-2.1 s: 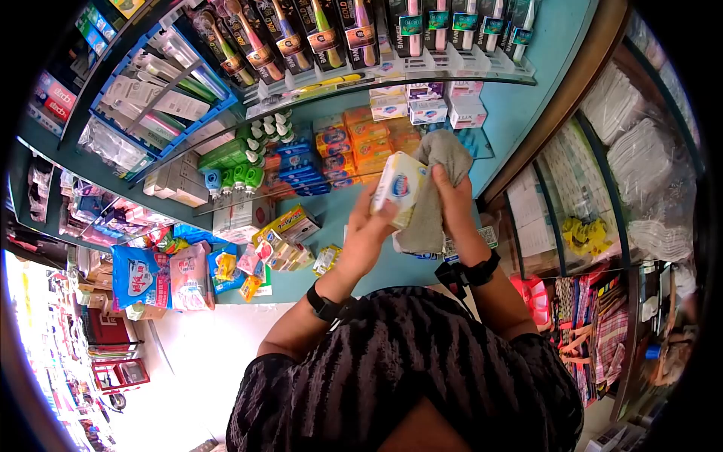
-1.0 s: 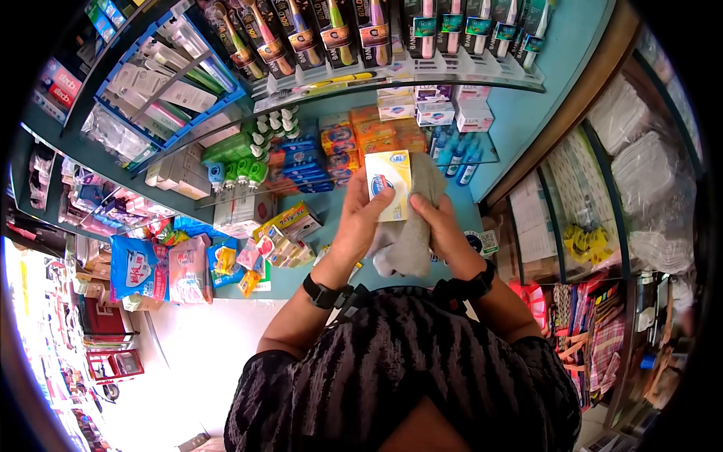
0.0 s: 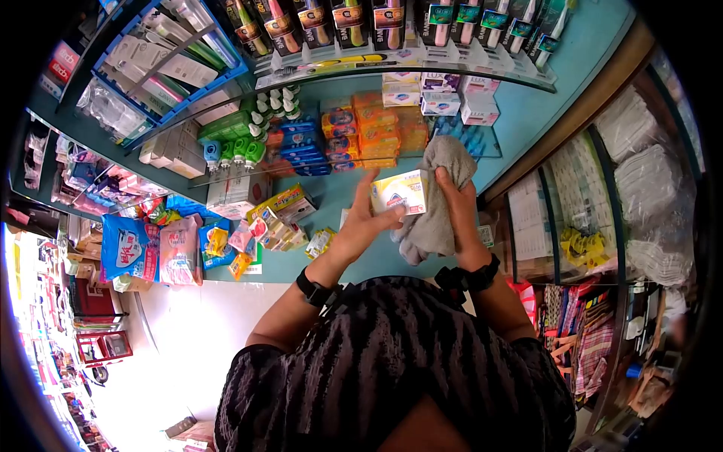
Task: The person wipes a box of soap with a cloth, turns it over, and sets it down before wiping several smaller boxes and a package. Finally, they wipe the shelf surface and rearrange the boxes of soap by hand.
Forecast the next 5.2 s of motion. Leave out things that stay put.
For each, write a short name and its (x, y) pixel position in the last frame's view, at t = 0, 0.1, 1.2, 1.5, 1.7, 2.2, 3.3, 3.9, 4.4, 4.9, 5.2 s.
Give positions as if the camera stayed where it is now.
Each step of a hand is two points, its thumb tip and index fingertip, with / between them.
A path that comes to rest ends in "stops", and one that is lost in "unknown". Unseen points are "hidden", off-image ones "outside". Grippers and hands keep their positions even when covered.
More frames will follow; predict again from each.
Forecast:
grey cloth: (435, 201) (438, 201) (472, 226) (483, 229) (485, 224) (496, 216) (473, 190) (446, 178) (427, 184) (451, 180) (479, 193)
white and yellow soap box: (399, 194) (401, 197) (365, 228) (356, 225) stops
white and yellow soap box: (401, 96) (401, 96) (401, 96) (401, 96) (401, 96) (401, 96) (427, 142) (411, 174) (389, 164) (419, 190) (448, 209)
left hand: (402, 206)/(387, 183) (402, 217)/(384, 183) (360, 235)/(357, 235) (367, 239)/(359, 234) (365, 244)/(360, 243) (375, 155)/(373, 154) (419, 149)/(413, 140) (394, 184)/(396, 159) (377, 162)/(380, 147) (436, 208)/(425, 165) (452, 213)/(448, 169)
right hand: (442, 168)/(436, 162) (442, 167)/(434, 163) (488, 196)/(478, 198) (498, 199)/(488, 201) (501, 195)/(489, 198) (522, 192)/(499, 189) (487, 182)/(476, 175) (460, 143)/(446, 138) (416, 182)/(415, 159) (443, 199)/(436, 167) (476, 173)/(464, 156)

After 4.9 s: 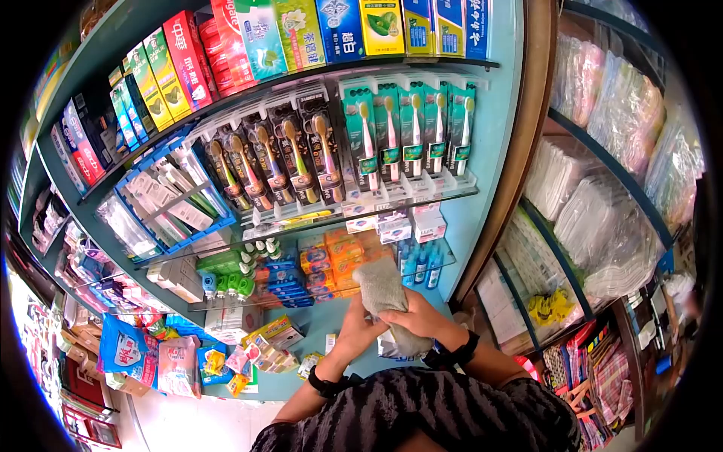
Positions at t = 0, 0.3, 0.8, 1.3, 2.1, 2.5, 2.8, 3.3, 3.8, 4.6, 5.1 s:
grey cloth: (389, 298) (414, 302) (415, 301) (405, 296) (397, 320) (394, 318) (412, 276) (422, 272) stops
white and yellow soap box: (372, 310) (394, 320) (393, 310) (381, 288) (364, 297) (357, 306) (332, 328) (308, 356) (325, 345) stops
left hand: (387, 321)/(374, 290) (396, 322)/(389, 290) (396, 307)/(389, 284) (385, 292)/(379, 273) (352, 289)/(358, 280) (353, 302)/(356, 289) (331, 328)/(331, 317) (312, 357)/(305, 349) (330, 348)/(317, 342) (311, 303)/(333, 302) (282, 337)/(363, 338)
right hand: (383, 313)/(377, 291) (406, 288)/(399, 277) (411, 285)/(406, 277) (409, 274)/(393, 271) (387, 302)/(377, 292) (387, 300)/(380, 292) (402, 270)/(401, 261) (413, 260)/(417, 247) (413, 269)/(418, 255) stops

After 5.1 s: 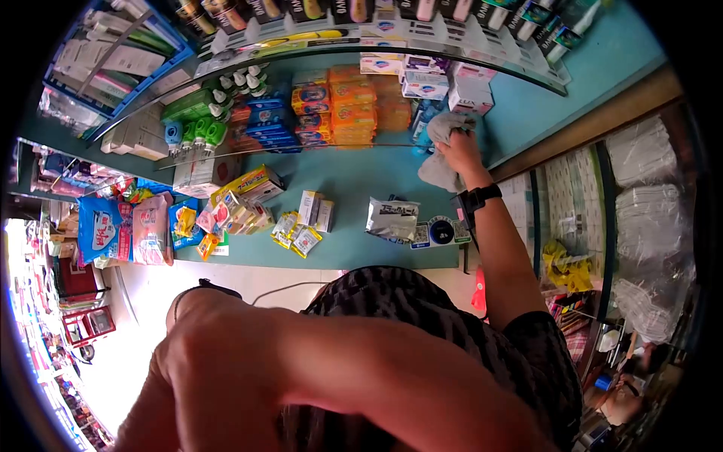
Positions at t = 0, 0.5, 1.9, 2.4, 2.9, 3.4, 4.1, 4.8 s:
grey cloth: (444, 149) (445, 146) (444, 142) (445, 140) (443, 145) (446, 171) (402, 186) (425, 202)
white and yellow soap box: hidden hidden hidden hidden (339, 90) (344, 105) (381, 179) (383, 183)
left hand: outside (359, 87)/(352, 65) (345, 25)/(330, 8) (339, 29)/(319, 8) (343, 115)/(321, 91) (342, 133)/(319, 104) (377, 195)/(371, 168) (372, 181)/(380, 162)
right hand: (437, 145)/(450, 131) (436, 145)/(448, 133) (436, 147)/(449, 136) (436, 149)/(448, 135) (436, 147)/(448, 139) (454, 155)/(454, 149) (404, 153)/(406, 142) (446, 174)/(432, 149)

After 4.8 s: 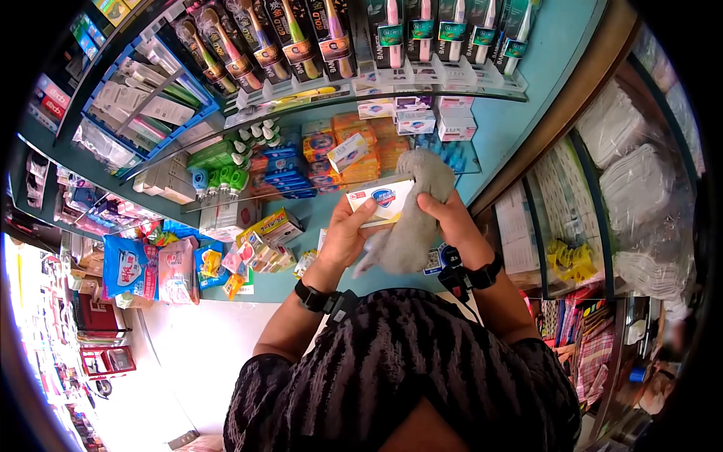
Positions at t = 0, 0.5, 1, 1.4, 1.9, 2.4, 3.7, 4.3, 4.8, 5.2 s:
grey cloth: (416, 212) (429, 207) (437, 185) (441, 199) (415, 228) (416, 231) (384, 248) (387, 254) (403, 252) (410, 250)
white and yellow soap box: (381, 202) (387, 192) (399, 186) (404, 209) (387, 188) (394, 211) (359, 240) (357, 255) (339, 253) (338, 250)
left hand: (371, 201)/(377, 186) (377, 201)/(374, 172) (392, 197)/(391, 169) (391, 202)/(396, 187) (371, 185)/(377, 168) (382, 211)/(378, 190) (335, 240)/(335, 227) (349, 272)/(340, 251) (338, 261)/(334, 267) (334, 259)/(336, 262)
right hand: (426, 186)/(416, 170) (450, 172)/(435, 160) (424, 181)/(430, 162) (443, 168)/(436, 159) (431, 174)/(387, 179) (416, 195)/(402, 189) (378, 228)/(380, 222) (381, 229)/(380, 225) (401, 230)/(400, 225) (410, 227)/(408, 222)

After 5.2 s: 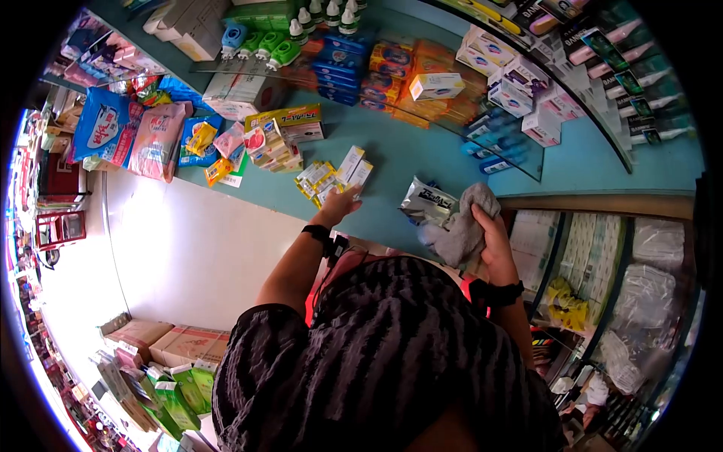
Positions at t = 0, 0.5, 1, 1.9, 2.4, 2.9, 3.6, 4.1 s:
grey cloth: (463, 226) (479, 220) (516, 226) (518, 213) (526, 228) (533, 211) (542, 212) (507, 230)
white and yellow soap box: (436, 86) (436, 86) (461, 109) (490, 197) (493, 221) (506, 190) (516, 205) (508, 167)
left hand: (356, 186)/(353, 190) (399, 124)/(391, 110) (458, 120)/(448, 101) (489, 195)/(486, 180) (488, 226)/(488, 210) (518, 214)/(509, 186) (519, 202)/(515, 184) (510, 170)/(501, 137)
right hand: (477, 205)/(472, 196) (499, 208)/(492, 196) (526, 222)/(525, 207) (545, 195)/(531, 173) (542, 208)/(535, 188) (525, 217)/(521, 191) (561, 199)/(548, 174) (528, 205)/(515, 180)

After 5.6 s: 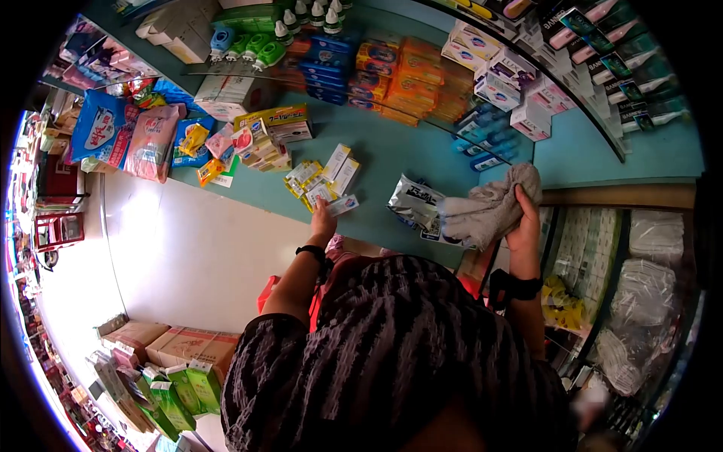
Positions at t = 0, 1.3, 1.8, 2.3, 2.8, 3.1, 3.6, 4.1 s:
grey cloth: (493, 211) (535, 259) (543, 261) (534, 258) (528, 294) (526, 295) (528, 282) (537, 285)
silver foil package: (416, 202) (441, 200) (452, 201) stops
left hand: (335, 214)/(326, 201) (429, 206)/(423, 206) (423, 197)/(417, 198) (467, 60)/(454, 44) (459, 30)/(460, 14) (458, 30)/(458, 14) (453, 28)/(454, 12) (447, 23)/(449, 7)
right hand: (521, 188)/(515, 177) (558, 250)/(556, 241) (566, 254)/(562, 245) (560, 258)/(556, 245) (552, 296)/(553, 287) (552, 299)/(552, 290) (554, 284)/(555, 275) (556, 283)/(556, 274)

